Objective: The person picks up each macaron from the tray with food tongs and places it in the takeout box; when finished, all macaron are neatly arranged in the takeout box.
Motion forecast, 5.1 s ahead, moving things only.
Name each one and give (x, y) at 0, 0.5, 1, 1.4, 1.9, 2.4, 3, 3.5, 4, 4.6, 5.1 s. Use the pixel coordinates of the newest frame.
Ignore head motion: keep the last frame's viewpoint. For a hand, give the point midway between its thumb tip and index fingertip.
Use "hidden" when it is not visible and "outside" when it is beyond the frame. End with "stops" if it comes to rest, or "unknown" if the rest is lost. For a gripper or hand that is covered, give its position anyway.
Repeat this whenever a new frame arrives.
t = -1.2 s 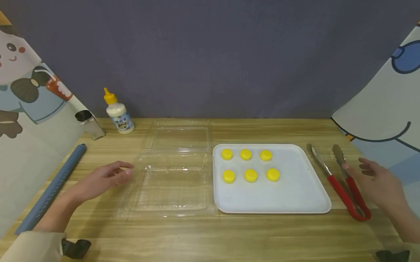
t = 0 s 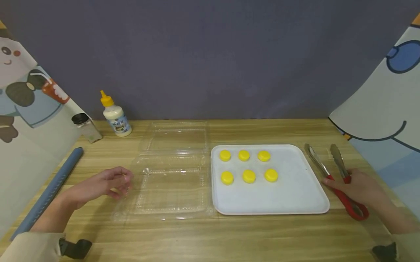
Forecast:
red-handled metal tongs: (339, 180) (338, 179) (338, 175) (338, 166) (337, 158) (326, 151) (311, 166) (311, 178) (309, 181) (308, 180) (300, 171)
yellow macaron: (271, 175) (271, 175) (271, 175) (271, 175) (271, 175) (271, 175) (271, 175) (271, 175) (271, 174) (271, 172) (261, 163)
right hand: (344, 179) (342, 185) (343, 174) (342, 166) (342, 154) (331, 152) (315, 168) (315, 180) (314, 184) (311, 183) (302, 174)

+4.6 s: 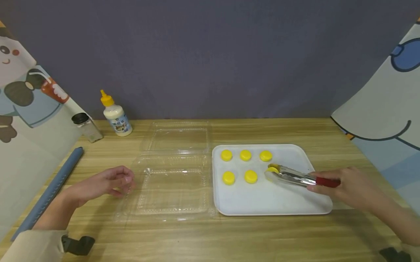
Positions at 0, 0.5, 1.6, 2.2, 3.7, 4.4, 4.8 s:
red-handled metal tongs: (312, 180) (304, 171) (241, 162) (206, 164) (182, 172) (189, 167) (206, 160)
yellow macaron: (273, 172) (263, 163) (202, 162) (172, 166) (152, 175) stops
right hand: (314, 184) (305, 174) (237, 168) (204, 168) (177, 175) (185, 173) (204, 162)

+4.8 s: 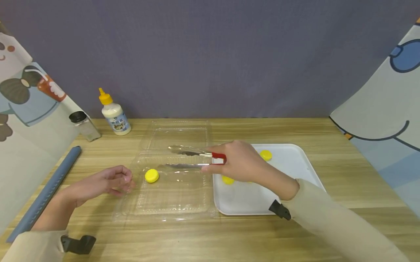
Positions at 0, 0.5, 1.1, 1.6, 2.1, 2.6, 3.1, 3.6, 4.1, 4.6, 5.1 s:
red-handled metal tongs: (207, 160) (237, 157) (272, 160) (289, 175) (289, 180) (287, 180) (289, 176) (287, 166) (268, 157) (238, 158) (213, 164)
yellow macaron: (251, 176) (251, 176) (251, 176) (251, 176) (251, 176) (251, 175) (252, 171) (249, 160) (229, 153) (199, 157) (179, 166)
right hand: (205, 161) (237, 157) (275, 162) (291, 176) (289, 182) (288, 183) (289, 179) (288, 169) (268, 161) (235, 161) (211, 167)

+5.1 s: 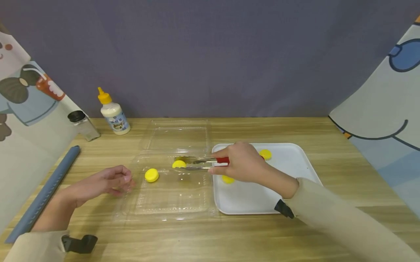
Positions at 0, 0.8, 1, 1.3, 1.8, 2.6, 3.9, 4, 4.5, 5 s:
red-handled metal tongs: (213, 163) (199, 165) (197, 166) (197, 165) (202, 164) (229, 157) (264, 178) stops
yellow macaron: (179, 166) (167, 170) stops
right hand: (211, 166) (193, 168) (192, 169) (191, 168) (198, 165) (228, 158) (263, 179) (263, 180) stops

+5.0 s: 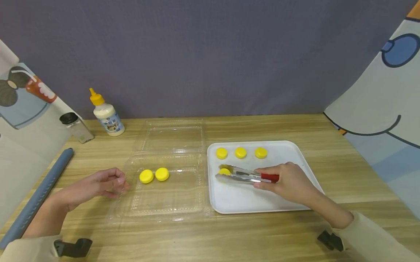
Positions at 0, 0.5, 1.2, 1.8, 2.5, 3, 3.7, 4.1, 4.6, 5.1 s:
red-handled metal tongs: (258, 178) (261, 170) (247, 160) (221, 161) (210, 166) (208, 166) (207, 166) (210, 165) (227, 161) (257, 153)
yellow macaron: (224, 173) (226, 165) (209, 156) (185, 161) (177, 169) (177, 170) (180, 174) stops
right hand: (257, 181) (260, 173) (246, 162) (219, 164) (206, 169) (203, 169) (202, 169) (209, 167) (227, 163) (257, 154)

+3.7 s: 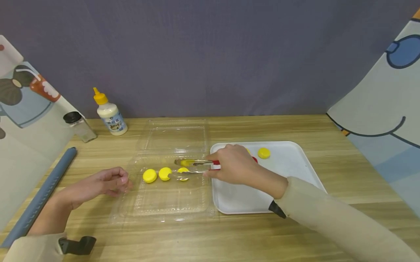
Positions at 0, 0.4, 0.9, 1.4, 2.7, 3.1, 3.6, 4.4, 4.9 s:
red-handled metal tongs: (211, 167) (214, 166) (231, 162) (260, 154) (300, 159) (297, 161) (296, 162) (289, 157) (267, 156)
yellow macaron: (264, 153) (264, 153) (264, 153) (264, 153) (264, 153) (264, 153) (265, 150) (256, 147) (230, 150)
right hand: (205, 170) (212, 167) (231, 163) (261, 154) (301, 160) (297, 162) (296, 163) (289, 158) (265, 158)

